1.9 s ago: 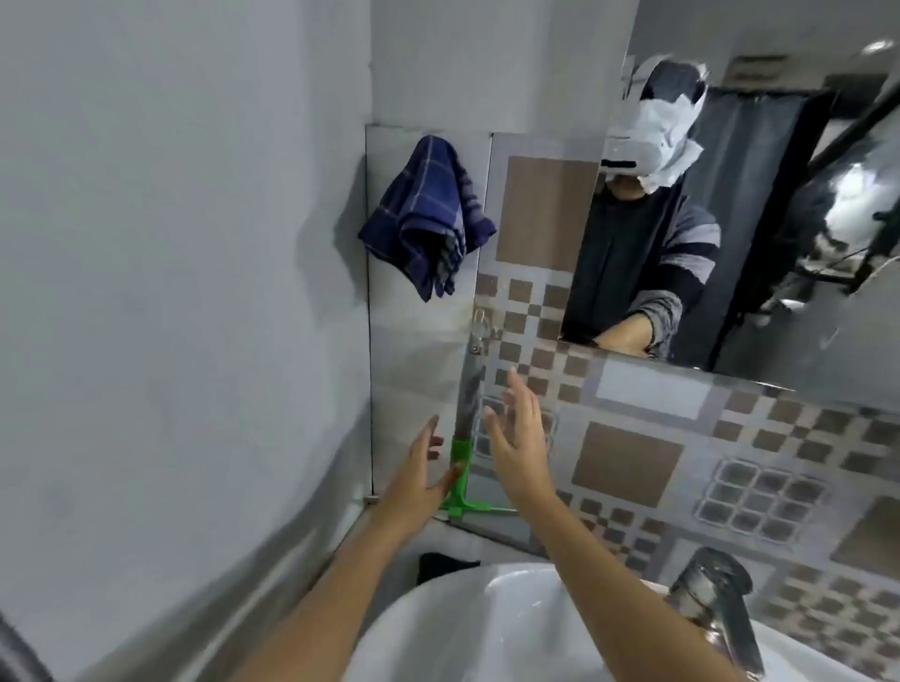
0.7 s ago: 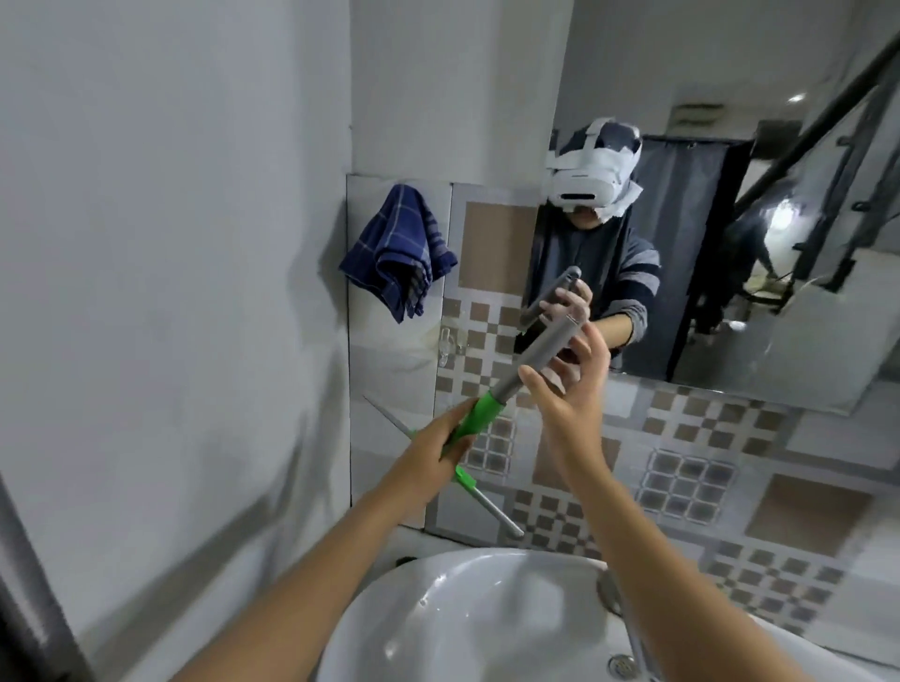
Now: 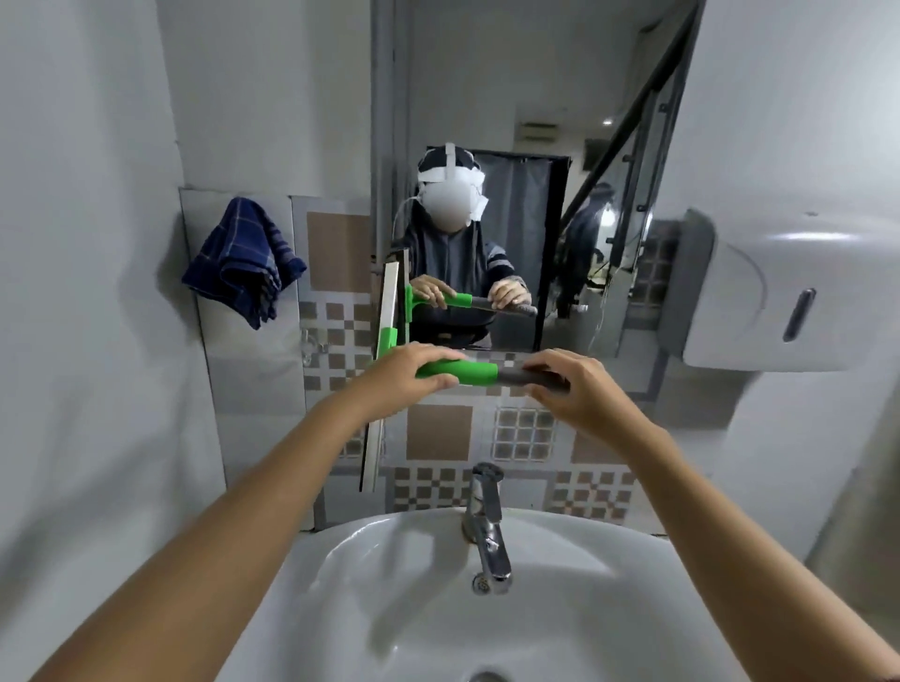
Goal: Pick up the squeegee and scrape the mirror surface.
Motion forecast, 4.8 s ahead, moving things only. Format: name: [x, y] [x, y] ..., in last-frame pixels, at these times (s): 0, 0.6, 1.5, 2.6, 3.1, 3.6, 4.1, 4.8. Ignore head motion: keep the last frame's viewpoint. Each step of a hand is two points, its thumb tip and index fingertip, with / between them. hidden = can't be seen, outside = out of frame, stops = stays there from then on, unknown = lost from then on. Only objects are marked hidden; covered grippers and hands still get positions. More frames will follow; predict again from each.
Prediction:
green and grey squeegee: [457, 371] [517, 319] outside outside outside outside [631, 13] [490, 1]
left hand: [456, 377]/[467, 351] [520, 325]/[523, 294] [433, 175]/[399, 132] [433, 177]/[400, 130] [415, 179]/[382, 141] [436, 171]/[402, 132] [436, 176]/[403, 133] [430, 184]/[397, 129]
right hand: [524, 390]/[519, 367] [549, 339]/[542, 305] outside outside outside [698, 11]/[692, 23] [620, 51]/[615, 80] [482, 16]/[480, 44]

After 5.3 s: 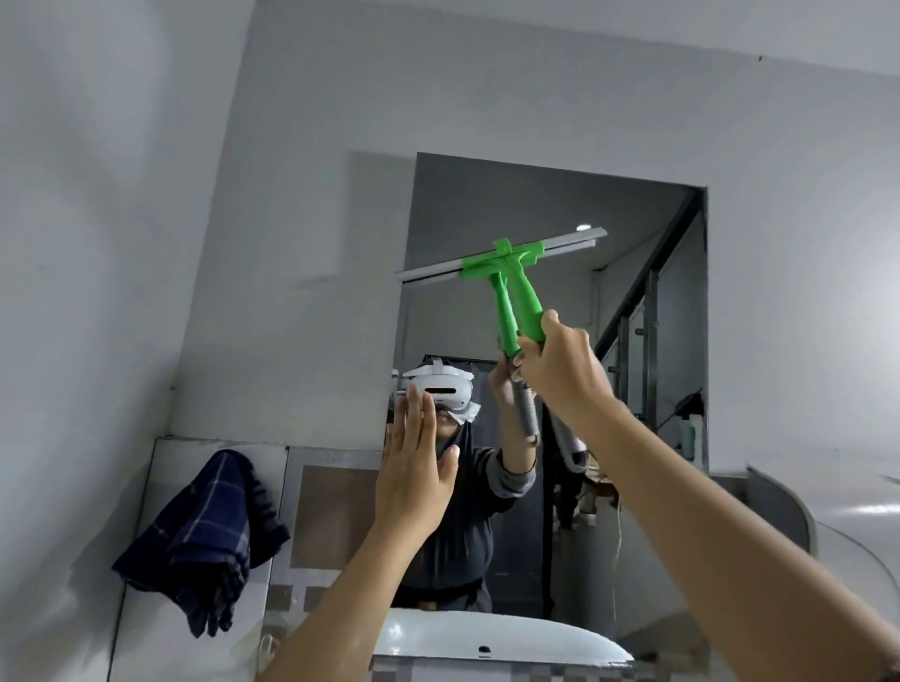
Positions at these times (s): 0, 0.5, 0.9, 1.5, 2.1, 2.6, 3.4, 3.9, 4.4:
green and grey squeegee: [523, 298] [634, 295] [672, 350] [599, 393] [516, 386] [612, 389] [676, 471] [570, 466] [488, 442]
left hand: [455, 441]/[421, 388] [455, 445]/[423, 390] [452, 448]/[421, 390] [446, 464]/[422, 402] [459, 504]/[432, 446] [446, 496]/[411, 449] [443, 518]/[417, 452] [433, 541]/[419, 469] [426, 554]/[406, 492]
right hand: [526, 332]/[537, 325] [662, 316]/[657, 290] [685, 392]/[684, 389] [577, 404]/[575, 421] [524, 425]/[545, 404] [643, 410]/[639, 363] [676, 517]/[683, 521] [540, 462]/[535, 486] [471, 477]/[500, 469]

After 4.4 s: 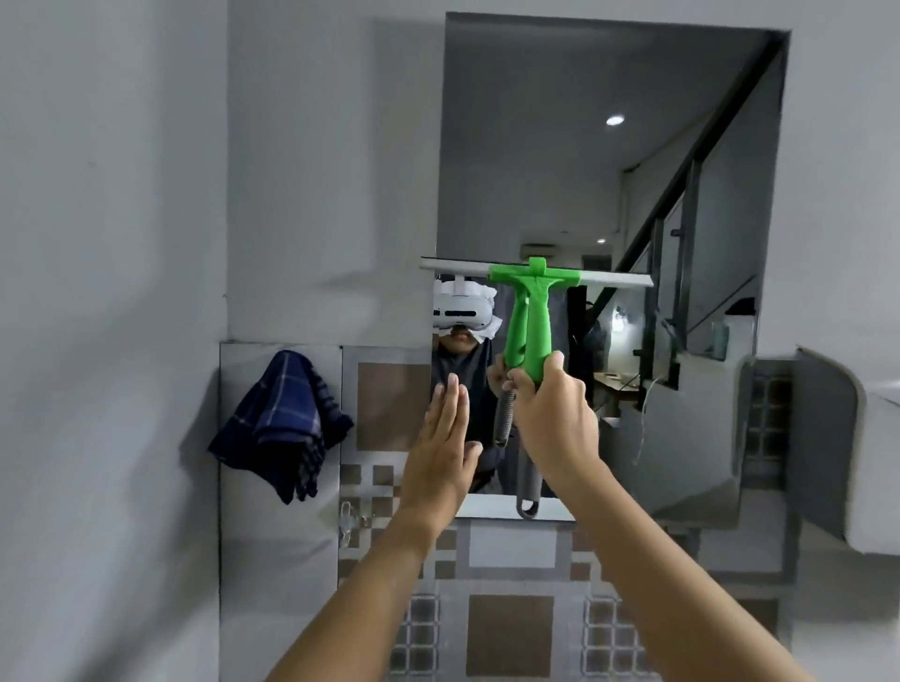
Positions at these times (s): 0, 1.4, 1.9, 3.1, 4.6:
green and grey squeegee: [537, 330] [690, 382] [591, 437] [710, 495] [551, 617]
left hand: [479, 436]/[458, 382] [473, 293]/[463, 245] [470, 297]/[463, 245] [487, 314]/[467, 268] [469, 414]/[471, 360]
right hand: [523, 363]/[549, 356] [706, 425]/[719, 402] [558, 457]/[562, 479] [731, 536]/[743, 500] [544, 654]/[557, 654]

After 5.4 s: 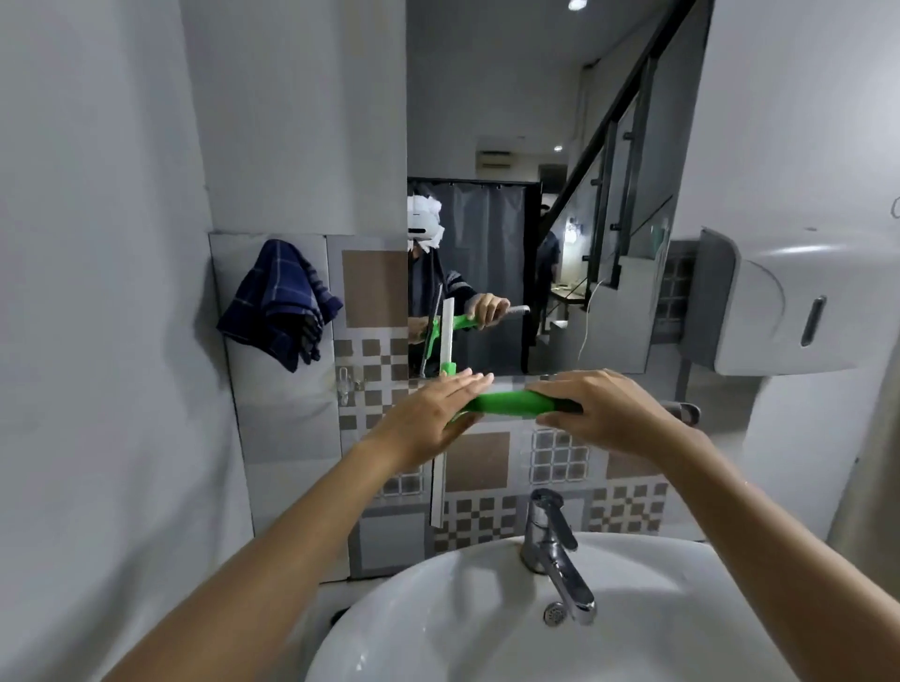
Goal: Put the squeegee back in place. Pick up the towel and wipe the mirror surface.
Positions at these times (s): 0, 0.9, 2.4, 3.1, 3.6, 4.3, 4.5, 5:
green and grey squeegee: [506, 404] [363, 462] [313, 511] [342, 517] [343, 514] [349, 482] stops
blue plaid towel: [278, 304] [278, 304] [278, 304] [278, 304] [278, 304] [278, 304] [288, 302] [297, 288]
left hand: [484, 410]/[491, 369] [350, 482]/[353, 454] [325, 543]/[301, 499] [354, 544]/[333, 500] [350, 537]/[335, 497] [250, 248]/[242, 232] [280, 256]/[276, 234] [294, 257]/[279, 221]
right hand: [531, 410]/[513, 376] [377, 416]/[431, 371] [294, 485]/[321, 434] [330, 495]/[353, 448] [334, 492]/[352, 446] [328, 276]/[327, 259] [314, 271]/[306, 263] [327, 225]/[313, 222]

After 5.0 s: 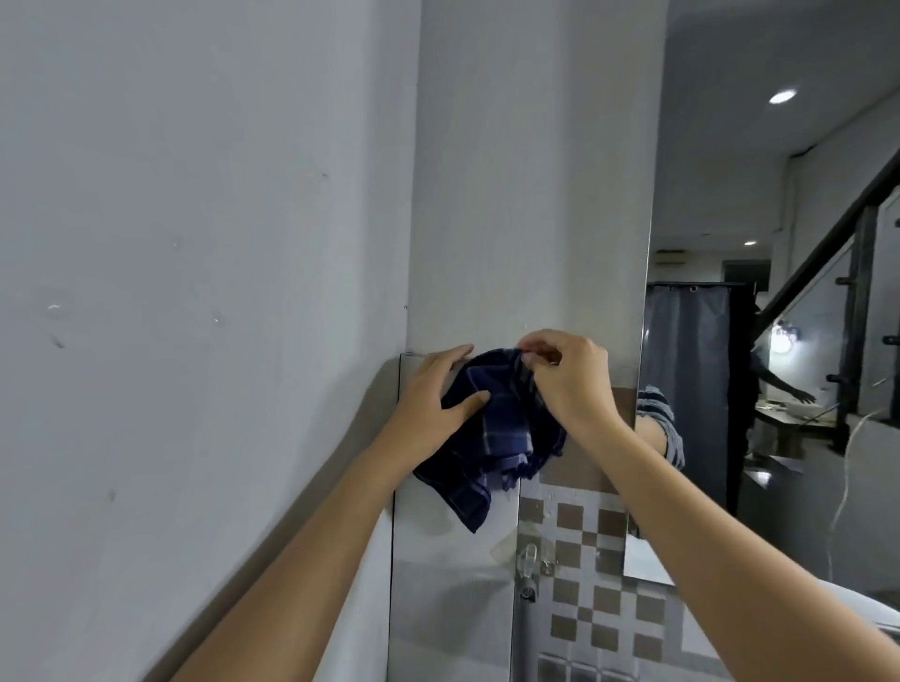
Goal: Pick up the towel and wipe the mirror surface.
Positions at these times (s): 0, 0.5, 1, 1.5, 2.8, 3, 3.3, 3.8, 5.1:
blue plaid towel: [489, 429] [541, 503] [596, 621] outside [825, 140] [814, 143] [805, 146] [770, 66] [728, 95]
left hand: [491, 391]/[478, 345] [568, 407]/[566, 383] [606, 526]/[615, 472] outside/[759, 601] [807, 103]/[780, 31] [799, 105]/[778, 34] [790, 116]/[750, 46] [739, 226]/[704, 159] [734, 286]/[706, 217]
right hand: [534, 352]/[516, 347] [570, 307]/[544, 304] [710, 592]/[675, 523] outside/[887, 599] outside outside [810, 92]/[842, 36] [697, 60]/outside [677, 114]/[679, 39]

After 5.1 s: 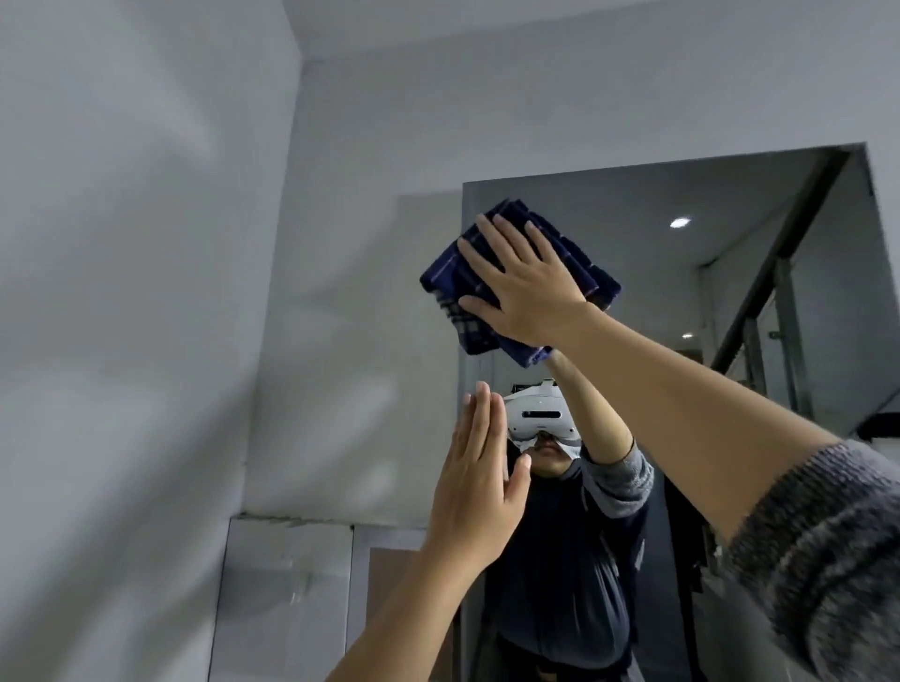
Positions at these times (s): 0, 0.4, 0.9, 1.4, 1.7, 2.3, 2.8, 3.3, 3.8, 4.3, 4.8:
blue plaid towel: [516, 281] [782, 295] [681, 362] [641, 402] [828, 428] [573, 448] [753, 490] [831, 565] [532, 591] [878, 662] [582, 674]
left hand: [528, 452]/[496, 388] [534, 454]/[501, 388] [530, 487]/[501, 423] [529, 528]/[497, 458] [528, 531]/[496, 461] [519, 647]/[492, 562] [522, 643]/[489, 563] [535, 427]/[519, 372] [532, 425]/[519, 363] [540, 456]/[521, 393] [537, 484]/[521, 419]
right hand: [467, 299]/[467, 240] [713, 284]/[742, 221] [625, 324]/[700, 293] [587, 442]/[568, 369] [759, 400]/[818, 343] [505, 436]/[544, 370] [673, 526]/[654, 430] [762, 501]/[860, 476] [466, 587]/[495, 509] [787, 609]/[855, 544] [521, 633]/[577, 571]

